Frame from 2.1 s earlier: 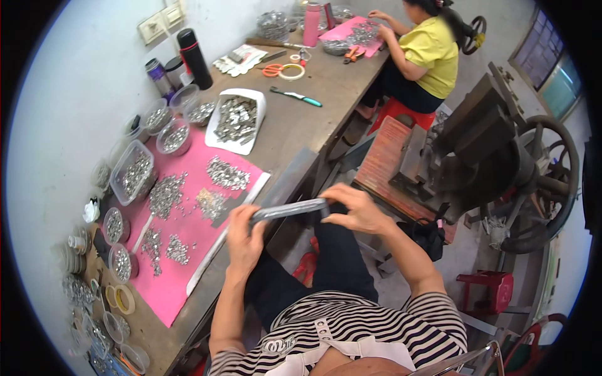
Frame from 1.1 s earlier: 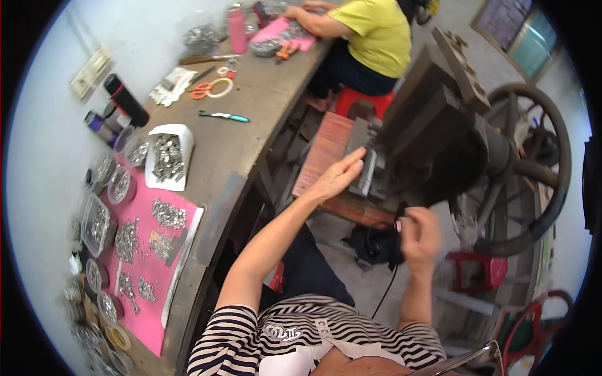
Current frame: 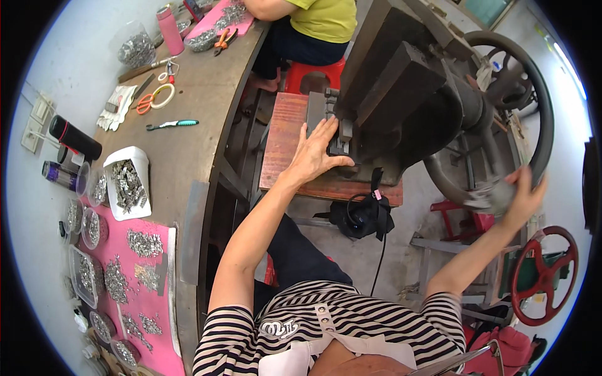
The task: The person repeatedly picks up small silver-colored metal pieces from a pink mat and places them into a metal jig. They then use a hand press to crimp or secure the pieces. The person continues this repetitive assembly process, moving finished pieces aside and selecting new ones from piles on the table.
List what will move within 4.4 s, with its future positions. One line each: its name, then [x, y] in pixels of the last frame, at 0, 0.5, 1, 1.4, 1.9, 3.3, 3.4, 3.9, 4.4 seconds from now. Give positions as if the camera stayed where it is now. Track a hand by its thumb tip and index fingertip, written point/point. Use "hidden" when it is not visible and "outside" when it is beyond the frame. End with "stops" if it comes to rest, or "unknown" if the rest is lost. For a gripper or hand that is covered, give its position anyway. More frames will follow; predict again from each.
dark metal jig base: [340, 137] [339, 137] [335, 134] [350, 136] [239, 220] [190, 294] stops
silver metal jig cover bar: [344, 134] [344, 135] [334, 131] [345, 133] [226, 228] [183, 356] [187, 356] [182, 356] [182, 356]
linked silver metal strip: hidden hidden hidden hidden hidden [180, 302] [180, 302] [179, 302] [128, 202]
left hand: [351, 168]/[333, 121] [349, 165]/[331, 119] [330, 103]/[334, 83] [338, 143]/[337, 127] [227, 237]/[217, 230] [188, 352]/[177, 351] [193, 360]/[188, 354] [189, 314]/[169, 318] [190, 314]/[172, 319]
right hand: [525, 163]/[528, 162] [538, 119]/[542, 114] [546, 116]/[553, 107] [553, 103]/[554, 95] [254, 218]/[240, 195] [191, 286]/[174, 277] [191, 287]/[174, 277] [182, 292]/[167, 286] [134, 213]/[129, 206]

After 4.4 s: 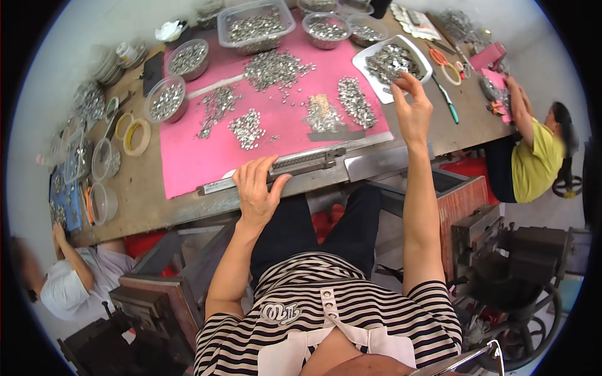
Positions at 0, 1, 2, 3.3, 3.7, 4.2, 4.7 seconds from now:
dark metal jig base: [301, 164] [310, 162] [310, 162] [316, 162] [311, 162] stops
left hand: [287, 176]/[274, 157] [345, 118]/[346, 113] [345, 113]/[346, 110] [309, 158]/[308, 154] [306, 161]/[308, 155] [302, 158]/[300, 153] [296, 158]/[296, 154]
right hand: [389, 88]/[391, 80] [366, 130]/[369, 128] [362, 138]/[365, 137] [327, 158]/[330, 154] [333, 150]/[333, 146] [373, 134]/[373, 132] [363, 134]/[369, 133]

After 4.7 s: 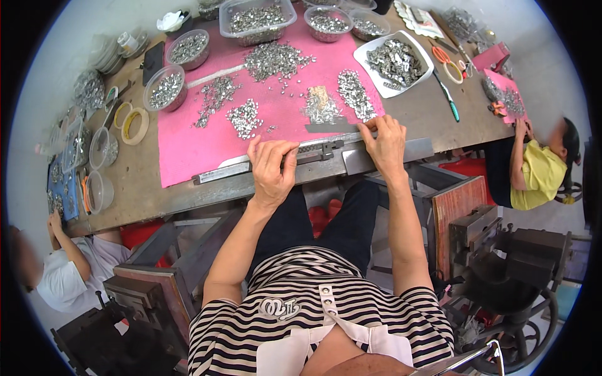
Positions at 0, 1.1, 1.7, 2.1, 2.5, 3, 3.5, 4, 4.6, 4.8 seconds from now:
left hand: [294, 149]/[294, 145] [301, 149]/[301, 143] [313, 151]/[303, 139] [305, 148]/[303, 139] [298, 146]/[299, 136] [294, 145]/[299, 133] [267, 151]/[238, 130] [289, 147]/[278, 125] [239, 139]/[239, 136] [234, 139]/[234, 136]
right hand: [362, 127]/[368, 126] [321, 150]/[324, 146] [348, 106]/[349, 103] [352, 109]/[354, 109] [347, 116]/[350, 116] [314, 151]/[314, 146] [313, 150]/[316, 141] [316, 144]/[316, 139] [272, 122]/[271, 119] [274, 123]/[273, 118]

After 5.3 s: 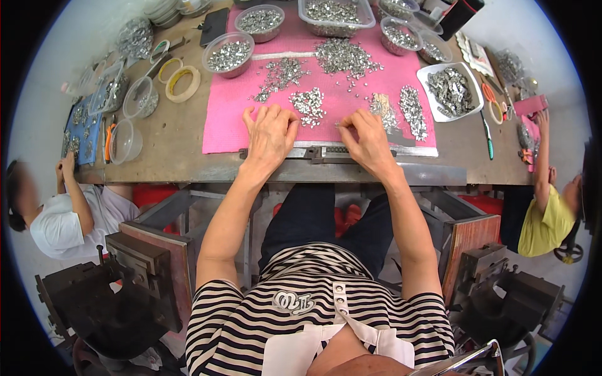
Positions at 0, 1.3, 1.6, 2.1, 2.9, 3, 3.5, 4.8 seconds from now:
left hand: [295, 123]/[293, 121] [296, 125]/[295, 121] [300, 123]/[300, 118] [299, 123]/[299, 119] [294, 125]/[293, 123] [294, 125]/[292, 124] [306, 132]/[305, 130] [295, 126]/[295, 123]
right hand: [342, 130]/[344, 127] [332, 117]/[335, 114] [330, 117]/[331, 113] [342, 140]/[345, 137] [323, 125]/[327, 124] [320, 124]/[324, 125] [347, 140]/[349, 136] [328, 117]/[329, 114]

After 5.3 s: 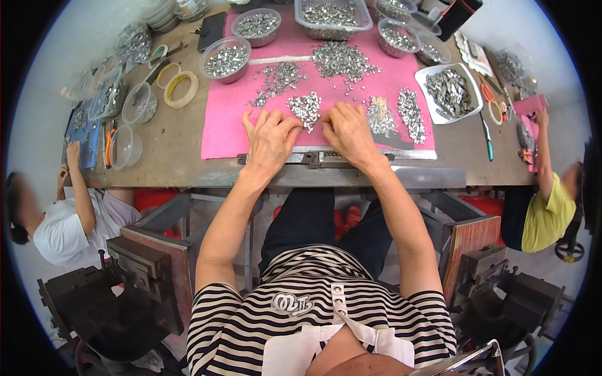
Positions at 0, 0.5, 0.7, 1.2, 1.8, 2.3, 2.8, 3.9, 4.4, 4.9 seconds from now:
left hand: [296, 129]/[297, 124] [296, 130]/[297, 127] [297, 129]/[296, 127] [292, 130]/[291, 127] [297, 131]/[296, 130] [345, 158]/[344, 153] [296, 135]/[295, 132] [346, 157]/[342, 146] [350, 158]/[345, 140] [327, 150]/[326, 123]
right hand: [326, 125]/[328, 121] [352, 159]/[352, 156] [351, 158]/[350, 155] [313, 129]/[313, 126] [331, 130]/[334, 128] [356, 159]/[357, 154] [365, 154]/[365, 150] [376, 152]/[378, 149] [375, 152]/[376, 149] [377, 131]/[378, 125]

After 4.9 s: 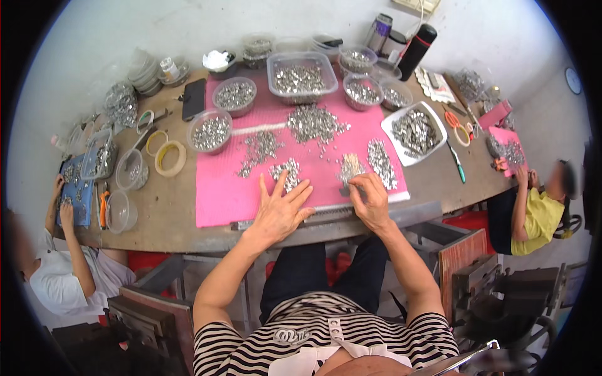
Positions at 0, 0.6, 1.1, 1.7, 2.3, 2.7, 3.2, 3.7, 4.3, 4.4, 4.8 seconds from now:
handful of small silver metal pieces: hidden [309, 87] [310, 85] [320, 117] [325, 155] [322, 164] stops
left hand: [310, 209]/[306, 184] [314, 102]/[304, 79] [297, 73]/[305, 73] [302, 100]/[315, 101] [309, 126]/[317, 124] [289, 135]/[307, 131] [315, 164]/[317, 153] [306, 187]/[304, 182] [316, 190]/[314, 187] [314, 192]/[312, 189] [309, 216]/[307, 211]
right hand: [353, 186]/[353, 181] [304, 67]/[306, 71] [313, 72]/[309, 74] [341, 100]/[328, 102] [332, 123]/[318, 131] [328, 146]/[320, 147] [325, 185]/[325, 178] [341, 188]/[340, 184] [332, 191]/[334, 188] [331, 192]/[333, 189] [321, 214]/[322, 210]

